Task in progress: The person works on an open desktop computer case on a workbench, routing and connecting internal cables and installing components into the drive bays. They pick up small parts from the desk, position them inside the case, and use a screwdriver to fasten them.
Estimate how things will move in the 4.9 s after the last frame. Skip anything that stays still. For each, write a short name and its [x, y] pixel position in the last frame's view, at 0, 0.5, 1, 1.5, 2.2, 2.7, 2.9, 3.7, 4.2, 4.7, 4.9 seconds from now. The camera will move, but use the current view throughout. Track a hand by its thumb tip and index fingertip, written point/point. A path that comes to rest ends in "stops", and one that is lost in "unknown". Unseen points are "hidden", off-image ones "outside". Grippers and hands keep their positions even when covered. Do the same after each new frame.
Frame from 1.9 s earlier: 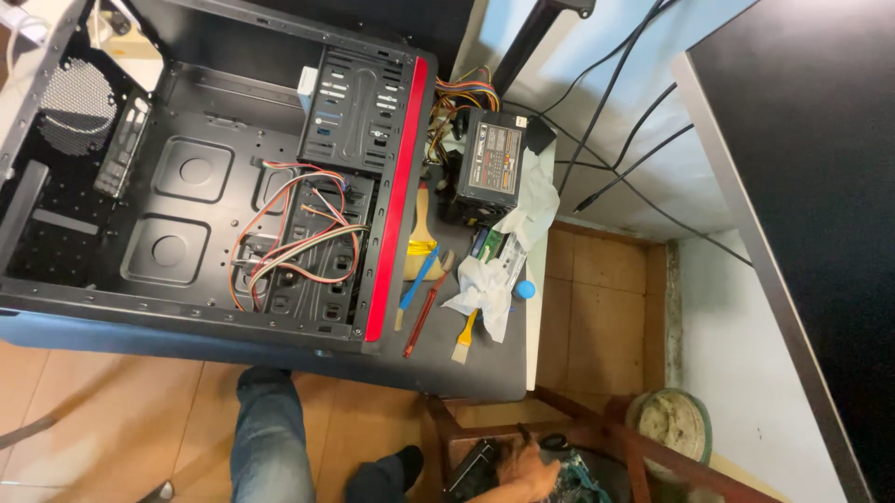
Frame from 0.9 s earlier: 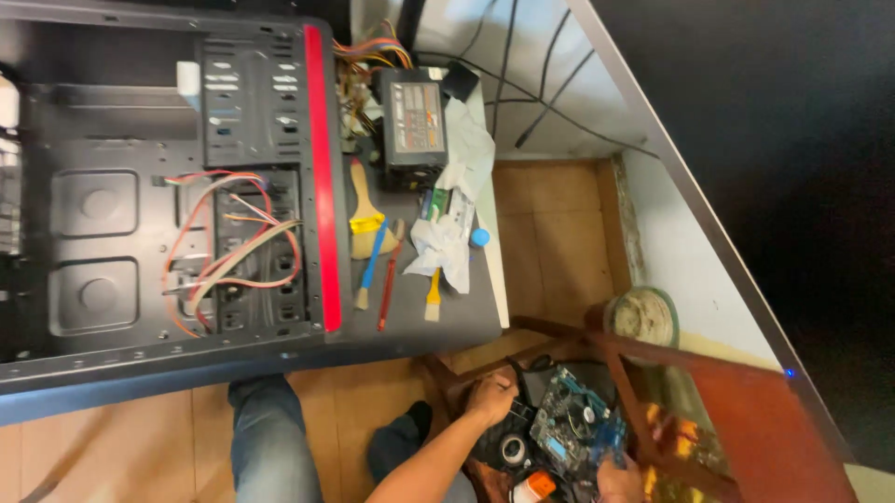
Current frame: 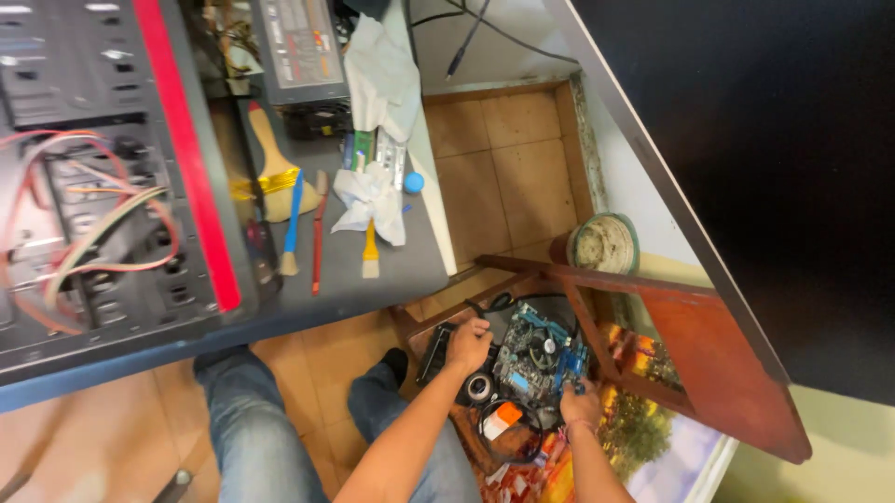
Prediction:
bundle of red and white case wires: [87, 231] [87, 231] [87, 231] [87, 231] [77, 187] [78, 195] [30, 194] [62, 204] [78, 215] [1, 230] [19, 230]
blue motherboard: [540, 359] [556, 350] [529, 343] stops
left hand: [488, 331]/[485, 325] [476, 333]/[473, 327] [454, 356]/[455, 344] [77, 383]/[77, 369] [40, 232]/[34, 193] [78, 179]/[103, 176] [28, 157]/[51, 172] [52, 203]/[32, 148] [22, 189]/[8, 183] [64, 185]/[64, 182] [55, 180]/[62, 177]
right hand: [567, 379]/[582, 374] [556, 379]/[571, 372] [504, 362]/[513, 352] [184, 310]/[183, 296] [67, 197]/[40, 165] outside outside [113, 171]/[119, 147] [76, 227]/[87, 181] [61, 257]/[61, 224] [80, 245]/[83, 233]

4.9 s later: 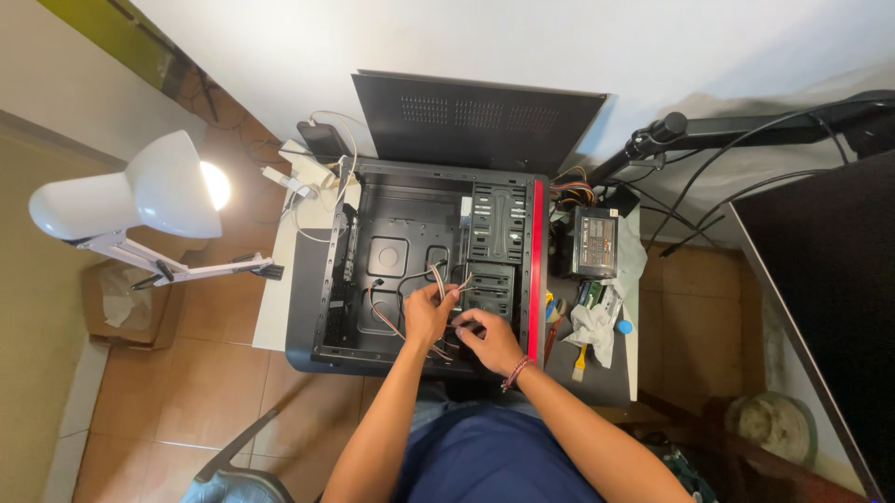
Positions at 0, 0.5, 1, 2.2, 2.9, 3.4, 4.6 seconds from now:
bundle of red and white case wires: [427, 310] [428, 311] [414, 329] [392, 316] stops
left hand: [456, 292]/[452, 287] [462, 289]/[467, 288] [388, 317]/[383, 292] [433, 323]/[446, 279] [432, 320]/[450, 296] [436, 328]/[452, 298] [485, 244]/[464, 217]
right hand: [457, 334]/[456, 325] [475, 291]/[469, 289] [499, 301]/[500, 293] [433, 335]/[438, 330] [428, 333]/[433, 333] [453, 331]/[452, 326] [526, 320]/[556, 285]

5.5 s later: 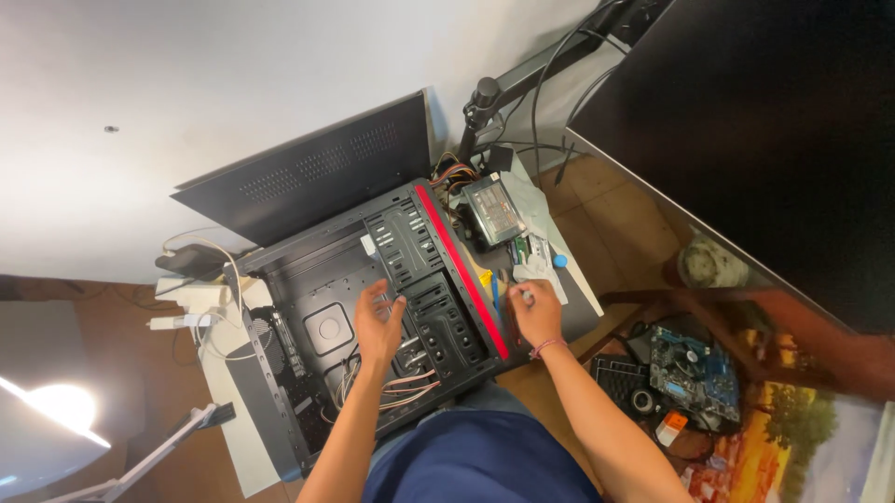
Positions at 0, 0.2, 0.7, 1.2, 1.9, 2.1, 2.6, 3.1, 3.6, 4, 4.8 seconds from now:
small crumpled white tissue: [536, 272] [536, 272] [534, 274] [526, 263] [518, 263] stops
left hand: [402, 300]/[383, 282] [396, 312]/[382, 298] [390, 313]/[383, 304] [423, 306]/[418, 297] [449, 327]/[441, 319] [442, 328]/[434, 322] [440, 329]/[434, 322] [439, 331]/[434, 324] [440, 331]/[434, 324] [431, 333]/[426, 327] [410, 344]/[406, 339]
right hand: [511, 291]/[514, 288] [526, 303]/[524, 292] [531, 292]/[532, 280] [544, 283]/[529, 266] [544, 302]/[550, 299] [554, 294]/[564, 298] [555, 281]/[565, 287] [560, 284]/[559, 293] [562, 286]/[559, 291] [538, 289]/[542, 293] [531, 265]/[537, 253]

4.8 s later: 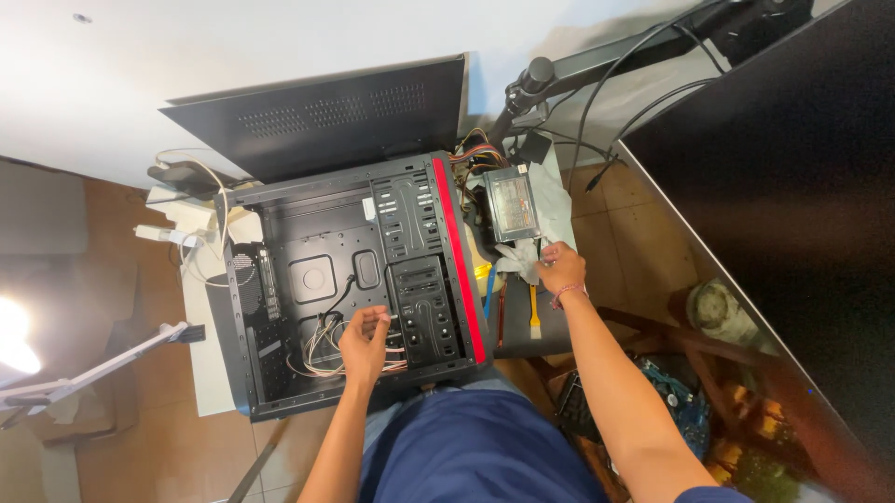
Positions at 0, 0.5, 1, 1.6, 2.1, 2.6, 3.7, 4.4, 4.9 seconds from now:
small crumpled white tissue: [520, 260] [518, 260] [513, 280] [516, 286] stops
long white paper towel: [552, 205] [552, 205] [552, 205] [552, 205] [552, 205] [552, 205] [555, 175] stops
silver metal I/O plate: [555, 254] [555, 254] [555, 254] [555, 254] [555, 254] [549, 247] [557, 246] [556, 235] [555, 236]
left hand: [385, 316]/[382, 309] [387, 315]/[384, 309] [391, 310]/[387, 305] [386, 307]/[383, 301] [386, 302]/[383, 296] [383, 303]/[380, 296] [390, 294]/[386, 290] [402, 296]/[398, 291] [401, 294]/[399, 289]
right hand: [534, 263]/[545, 252] [523, 269]/[530, 263] [532, 279]/[529, 270] [525, 264]/[536, 268] [527, 266]/[534, 274] [532, 248]/[552, 242] [562, 229]/[556, 215] [531, 258]/[546, 260] [532, 262]/[544, 259]

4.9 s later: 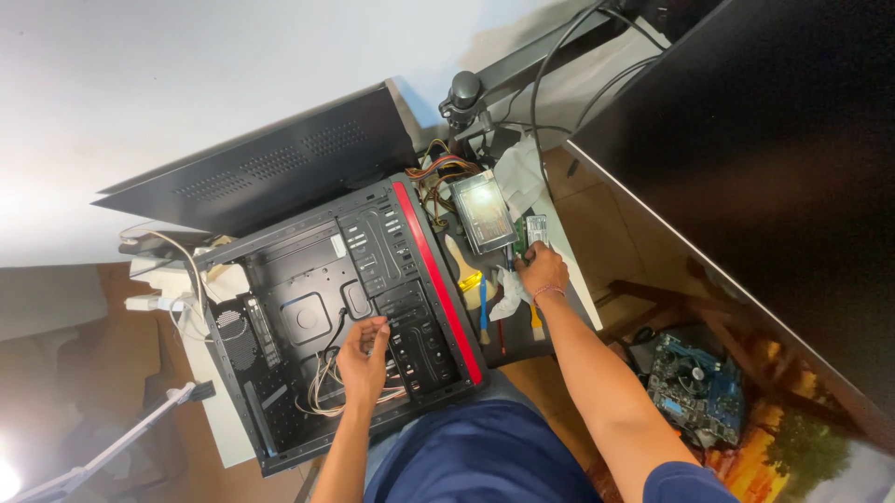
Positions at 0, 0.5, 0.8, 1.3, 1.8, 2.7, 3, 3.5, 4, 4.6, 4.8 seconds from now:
blue-handled screwdriver: hidden hidden hidden hidden hidden [554, 258] [518, 272] [391, 343] [331, 362] [384, 340] [413, 330]
left hand: [385, 327]/[382, 321] [383, 328]/[381, 322] [383, 329]/[381, 323] [381, 331]/[379, 325] [377, 332]/[375, 326] [375, 340]/[373, 334] [376, 340]/[374, 333] [377, 383]/[356, 365] [287, 406]/[275, 398] [259, 403]/[248, 390] [227, 393]/[203, 378]
right hand: [517, 263]/[529, 258] [525, 260]/[526, 251] [515, 258]/[519, 256] [519, 250]/[517, 251] [508, 254]/[524, 253] [560, 248]/[551, 253] [524, 273]/[521, 273] [394, 350]/[391, 340] [331, 369]/[330, 352] [376, 352]/[386, 317] [407, 332]/[407, 311]

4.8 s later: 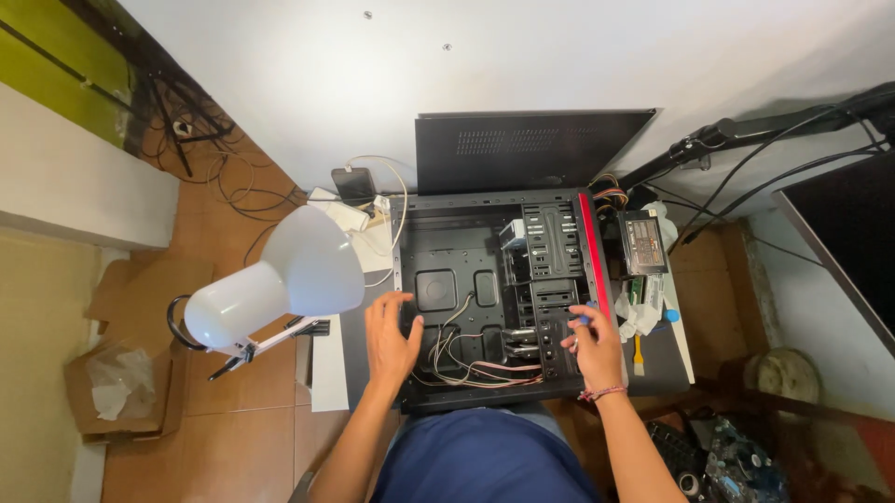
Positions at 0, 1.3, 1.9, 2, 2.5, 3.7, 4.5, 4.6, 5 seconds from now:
blue-handled screwdriver: [580, 324] [604, 325] [627, 288] [628, 286] [622, 288] [610, 294] [584, 266] [585, 256] [580, 256]
left hand: [420, 318]/[409, 296] [384, 295]/[382, 294] [405, 331]/[390, 294] [406, 334]/[390, 295] [400, 338]/[387, 299] [484, 321]/[481, 295] [527, 268]/[521, 266] stops
right hand: [575, 324]/[577, 306] [586, 332]/[583, 324] [585, 310]/[610, 286] [585, 310]/[610, 287] [582, 318]/[607, 295] [602, 302]/[616, 281] [578, 270]/[579, 263] [579, 261]/[579, 255] [572, 260]/[574, 254]

